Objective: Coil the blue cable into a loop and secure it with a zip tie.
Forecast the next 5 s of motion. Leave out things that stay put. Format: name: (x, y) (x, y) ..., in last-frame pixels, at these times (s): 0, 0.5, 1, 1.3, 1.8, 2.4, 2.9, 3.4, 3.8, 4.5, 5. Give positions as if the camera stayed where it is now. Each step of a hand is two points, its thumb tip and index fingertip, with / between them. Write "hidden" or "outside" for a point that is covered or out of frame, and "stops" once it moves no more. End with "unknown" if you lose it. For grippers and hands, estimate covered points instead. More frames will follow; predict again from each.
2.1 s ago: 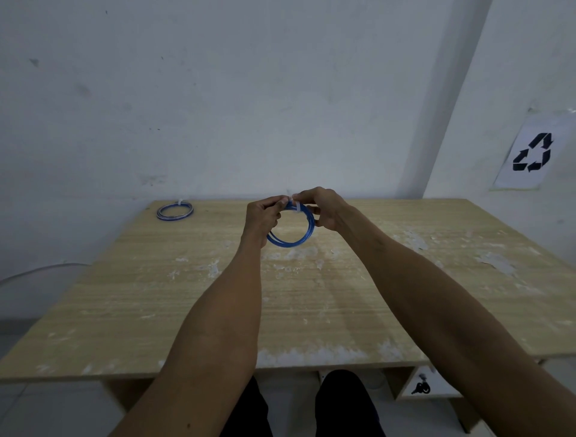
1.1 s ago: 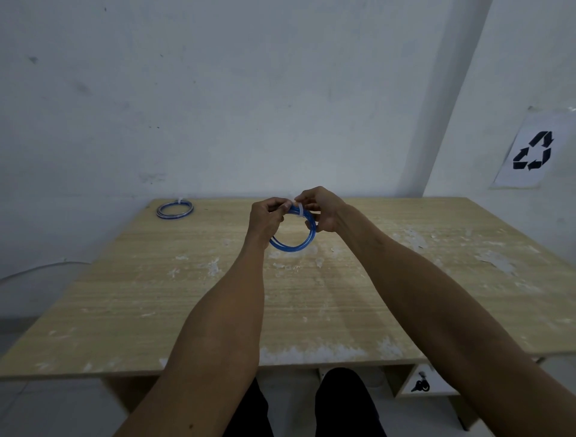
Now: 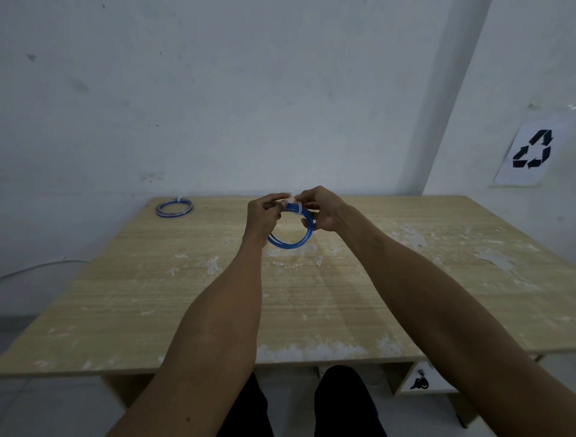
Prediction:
right hand: (296, 203)/(298, 204) (295, 204)/(297, 204) (295, 202)/(297, 203) (298, 200)/(300, 203) (297, 197)/(300, 204) (298, 199)/(301, 205) (298, 200)/(300, 206) (299, 200)/(299, 207) (291, 204)/(292, 210) (287, 206)/(291, 215) (287, 205)/(287, 211)

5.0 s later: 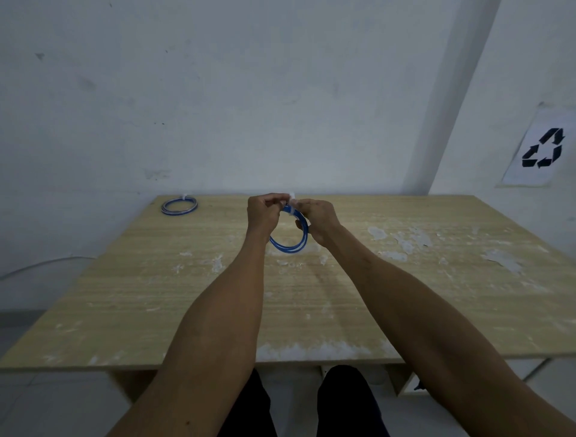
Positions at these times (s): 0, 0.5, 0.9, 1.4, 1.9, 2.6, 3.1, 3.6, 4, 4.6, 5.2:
coiled blue cable: (288, 229) (291, 229) (295, 235) (291, 229) (290, 218) (288, 220) (284, 211) (285, 216) (290, 220) stops
white zip tie: (292, 205) (294, 204) (304, 204) (293, 205) (292, 200) (288, 198) (280, 190) (281, 195) (287, 195) (290, 197) (294, 196)
left hand: (283, 204)/(287, 199) (283, 207)/(292, 201) (291, 212)/(299, 209) (283, 206)/(285, 202) (280, 194)/(280, 198) (282, 197)/(284, 198) (278, 187)/(276, 187) (280, 191)/(277, 192) (286, 193)/(285, 195) (276, 202)/(282, 195) (274, 192)/(283, 203)
right hand: (292, 204)/(292, 210) (299, 192)/(300, 198) (309, 187)/(311, 195) (291, 200)/(295, 208) (297, 206)/(297, 201) (294, 209)/(295, 203) (298, 194)/(292, 195) (299, 197)/(295, 197) (292, 198)/(292, 194) (294, 202)/(293, 196) (297, 198)/(297, 194)

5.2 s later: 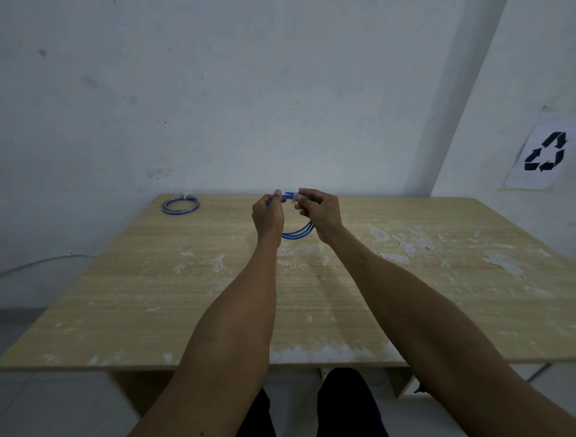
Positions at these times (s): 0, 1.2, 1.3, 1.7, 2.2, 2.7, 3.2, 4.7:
coiled blue cable: (292, 216) (303, 218) (305, 217) (306, 215) (308, 218) (304, 220) (303, 219) (296, 218)
white zip tie: (296, 196) (307, 195) (310, 194) (311, 193) (315, 193) (308, 196) (299, 195) (287, 195)
left hand: (276, 193)/(285, 203) (291, 196)/(295, 203) (290, 195)/(295, 199) (285, 195)/(295, 199) (289, 198)/(298, 202) (288, 200)/(297, 207) (286, 194)/(295, 202) (285, 192)/(288, 199)
right hand: (299, 198)/(299, 194) (309, 194)/(306, 193) (312, 193)/(308, 195) (313, 192)/(311, 198) (315, 192)/(311, 194) (309, 195)/(313, 200) (300, 193)/(298, 194) (298, 208)/(302, 196)

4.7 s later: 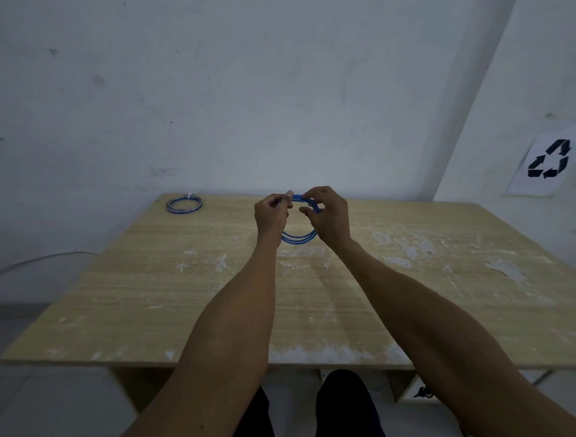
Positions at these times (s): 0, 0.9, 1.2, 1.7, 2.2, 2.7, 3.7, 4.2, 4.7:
right hand: (301, 210)/(305, 198) (309, 200)/(314, 203) (308, 198)/(311, 199) (305, 196)/(309, 199) (300, 201)/(304, 197) (305, 194)/(306, 193) (295, 204)/(297, 201) (298, 197)/(298, 198) (299, 189)/(297, 197)

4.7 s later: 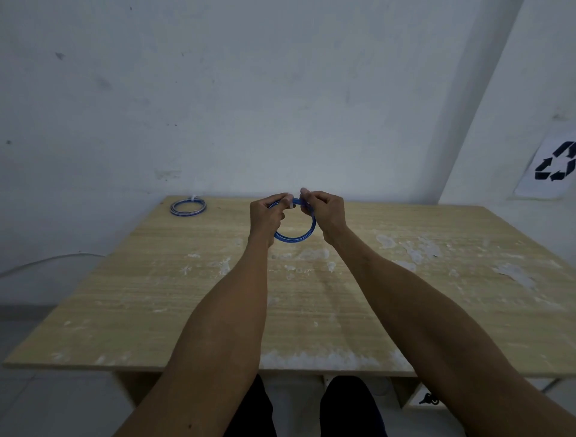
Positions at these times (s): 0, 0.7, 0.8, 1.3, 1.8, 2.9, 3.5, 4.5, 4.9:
coiled blue cable: (293, 221) (291, 220) (288, 220) (284, 213) (288, 211) (288, 220) (293, 220) (189, 197) (190, 203)
white zip tie: (296, 199) (292, 187) (289, 188) (279, 192) (283, 191) (287, 190) (291, 188) (188, 187) (188, 193)
left hand: (289, 197)/(290, 196) (286, 194)/(287, 194) (283, 195)/(284, 195) (270, 194)/(274, 194) (273, 192)/(275, 192) (283, 195)/(282, 196) (288, 194)/(288, 197) (172, 197)/(171, 193) (173, 200)/(176, 209)
right hand: (303, 192)/(301, 200) (293, 175)/(291, 176) (291, 174)/(289, 176) (292, 197)/(291, 195) (298, 195)/(297, 192) (291, 177)/(292, 182) (288, 177)/(290, 179) (200, 196)/(206, 196) (200, 200)/(204, 202)

